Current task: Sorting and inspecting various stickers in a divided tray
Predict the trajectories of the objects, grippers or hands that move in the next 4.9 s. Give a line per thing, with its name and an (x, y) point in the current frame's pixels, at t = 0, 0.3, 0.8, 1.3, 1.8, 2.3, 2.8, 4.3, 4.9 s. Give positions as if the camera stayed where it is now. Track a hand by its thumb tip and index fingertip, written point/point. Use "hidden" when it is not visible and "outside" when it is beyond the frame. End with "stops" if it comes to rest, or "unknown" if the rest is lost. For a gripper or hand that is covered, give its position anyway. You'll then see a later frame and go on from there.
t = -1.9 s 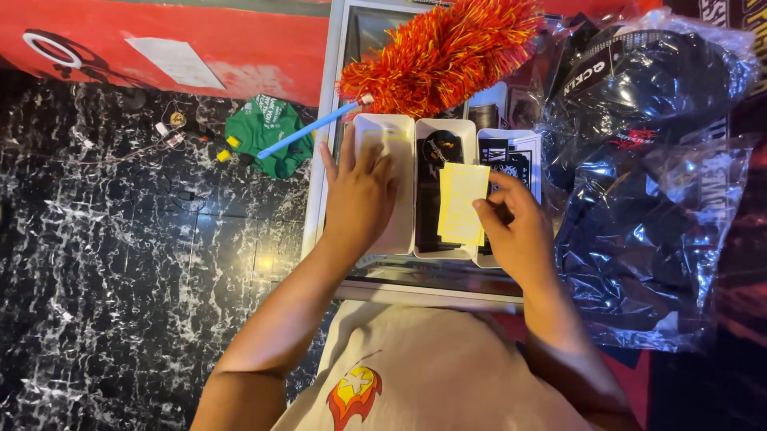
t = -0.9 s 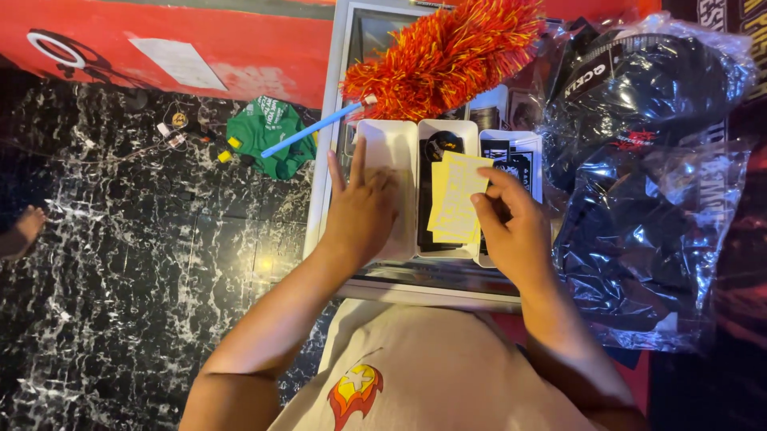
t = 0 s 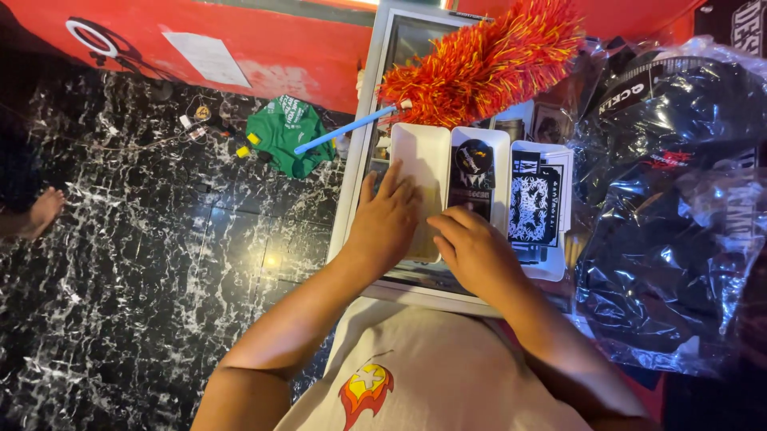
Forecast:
stack of yellow-backed stickers: (423, 230) (423, 233) (426, 236) hidden hidden hidden hidden hidden (443, 209)
stack of black stickers with white ornate pattern: (531, 207) (531, 207) (531, 207) (531, 207) (531, 207) (549, 207) (539, 212) (511, 209) (501, 211)
left hand: (413, 215)/(419, 195) (421, 223)/(422, 195) (424, 220)/(425, 200) (450, 229)/(450, 187) (450, 235)/(454, 205) (465, 236)/(465, 199) (476, 237)/(476, 203) (469, 218)/(475, 209) (469, 199)/(471, 187)
right hand: (438, 238)/(431, 222) (438, 243)/(428, 228) (442, 244)/(431, 228) (504, 215)/(504, 198) (476, 233)/(473, 216) (534, 222)/(536, 173) (522, 227)/(537, 174) (494, 221)/(495, 210) (507, 236)/(481, 225)

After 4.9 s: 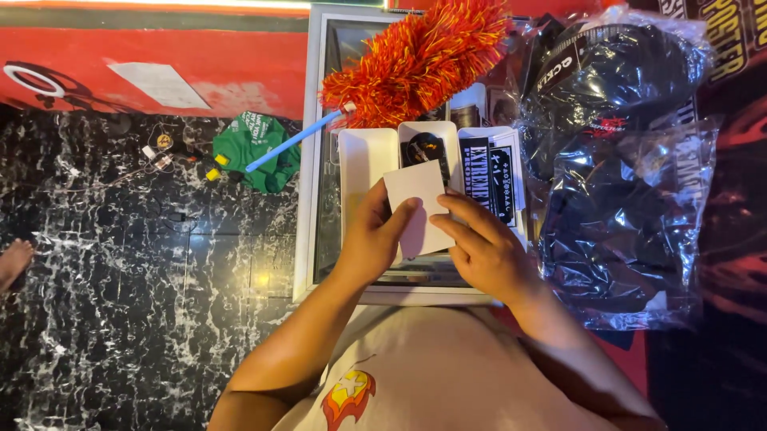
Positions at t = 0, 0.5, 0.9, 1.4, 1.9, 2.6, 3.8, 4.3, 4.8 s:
stack of black stickers with white ornate pattern: (419, 210) (445, 220) (449, 193) (442, 193) (444, 189) (435, 198) (439, 207) (443, 209) (425, 220)
left hand: (415, 196)/(417, 183) (441, 228)/(448, 206) (427, 191)/(428, 204) (422, 196)/(416, 206) (400, 192)/(406, 208) (412, 197)/(405, 216) (419, 212)/(426, 195) (424, 214)/(438, 202) (412, 205)/(426, 189)
right hand: (459, 226)/(431, 219) (466, 213)/(458, 196) (462, 194)/(472, 182) (460, 196)/(466, 186) (467, 189)/(472, 186) (451, 202)/(457, 192) (456, 211)/(454, 200) (456, 214)/(455, 198) (421, 253)/(414, 186)

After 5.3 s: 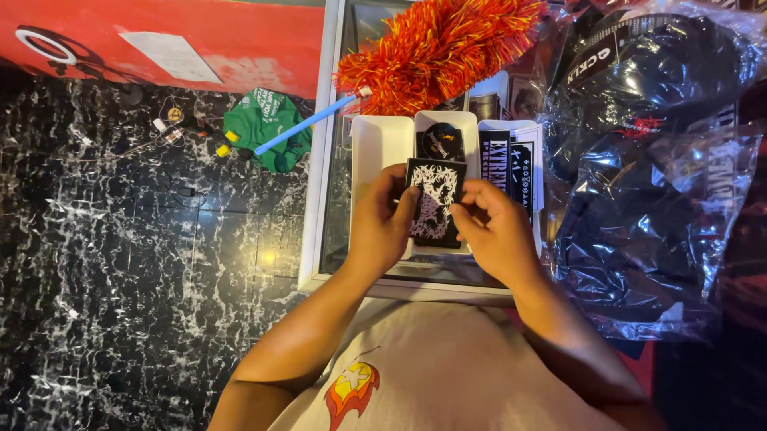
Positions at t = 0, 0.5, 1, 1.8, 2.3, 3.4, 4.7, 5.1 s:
stack of black stickers with white ornate pattern: (435, 202) (414, 183) (383, 160) stops
stack of Extreme Metal stickers: (495, 160) (495, 160) (495, 160) (495, 160) (510, 169) (500, 188) (492, 193) (516, 163)
left hand: (413, 192)/(416, 173) (390, 186)/(382, 153) (357, 181)/(350, 159) (474, 232)/(486, 206) (473, 232)/(487, 204) (449, 205)/(453, 203) (443, 206)/(454, 201) (454, 202)/(475, 180)
right hand: (453, 208)/(453, 191) (442, 192)/(442, 168) (411, 170)/(419, 142) (498, 203)/(509, 181) (489, 196)/(500, 182) (467, 203)/(469, 207) (458, 210)/(460, 209) (467, 209)/(479, 186)

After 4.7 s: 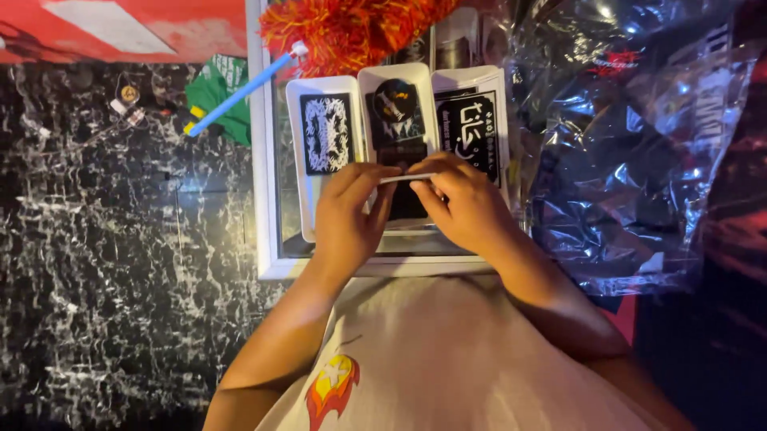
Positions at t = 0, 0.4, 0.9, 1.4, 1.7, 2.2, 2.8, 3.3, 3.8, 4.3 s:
stack of Extreme Metal stickers: (409, 177) (433, 137) (432, 140) (440, 138) (438, 135) (416, 160) (422, 168) (402, 141) (387, 149) (383, 166)
left hand: (394, 180)/(404, 174) (405, 174)/(427, 146) (421, 162)/(420, 156) (385, 165)/(399, 164) (421, 169)/(429, 158) (394, 177)/(398, 153) (397, 180)/(402, 154) (429, 187)/(394, 139) (404, 182)/(391, 137) (396, 176)/(356, 110)
right hand: (413, 182)/(416, 181) (420, 180)/(432, 153) (436, 164)/(443, 147) (457, 153)/(455, 140) (434, 161)/(438, 151) (420, 170)/(428, 171) (412, 177)/(436, 191) (427, 184)/(426, 184) (406, 214)/(399, 176) (404, 214)/(397, 176)

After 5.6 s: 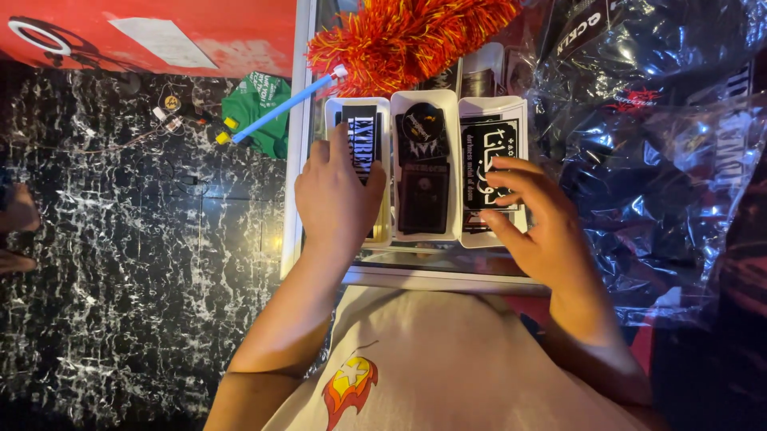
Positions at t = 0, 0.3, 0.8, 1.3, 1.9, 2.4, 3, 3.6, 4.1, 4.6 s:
black sticker with Arabic-style lettering: (490, 160) (490, 160) (483, 167) (526, 160) (464, 157) (435, 166) (418, 167) (424, 161) stops
left hand: (374, 167)/(342, 129) (388, 174)/(357, 137) (462, 244)/(466, 207) (468, 203)/(458, 153) (372, 161)/(369, 139) (362, 177)/(366, 164) (408, 201)/(412, 188) (423, 235)/(428, 223) (435, 237)/(438, 216) (440, 239)/(443, 217)
right hand: (484, 210)/(489, 177) (512, 187)/(522, 163) (489, 180)/(480, 123) (526, 153)/(539, 137) (495, 173)/(501, 153) (465, 173)/(469, 148) (445, 203)/(442, 179) (461, 246)/(452, 228) unknown

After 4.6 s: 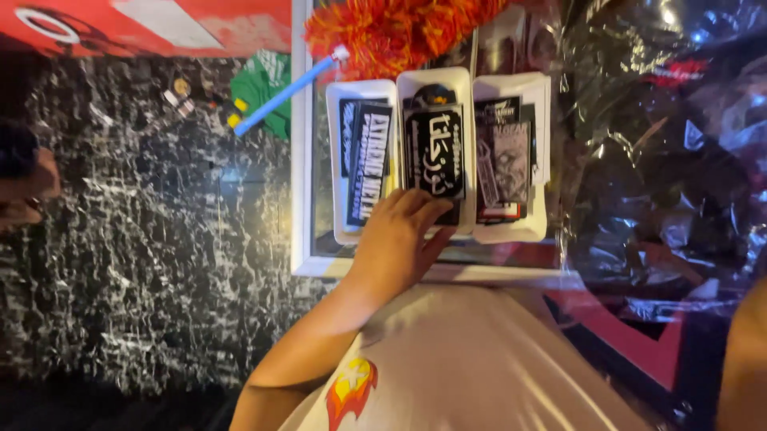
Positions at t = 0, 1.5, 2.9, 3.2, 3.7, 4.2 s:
gray illustrated Metalgear sticker: (508, 162) (508, 162) (514, 166) (515, 209) (517, 182) (499, 175)
star-shaped sticker: hidden hidden hidden hidden (467, 189) (433, 169)
left hand: (449, 231)/(452, 208) (447, 222)/(448, 203) (474, 209)/(474, 168) (484, 203)/(489, 202) (466, 199)/(457, 192) (416, 176)/(425, 169)

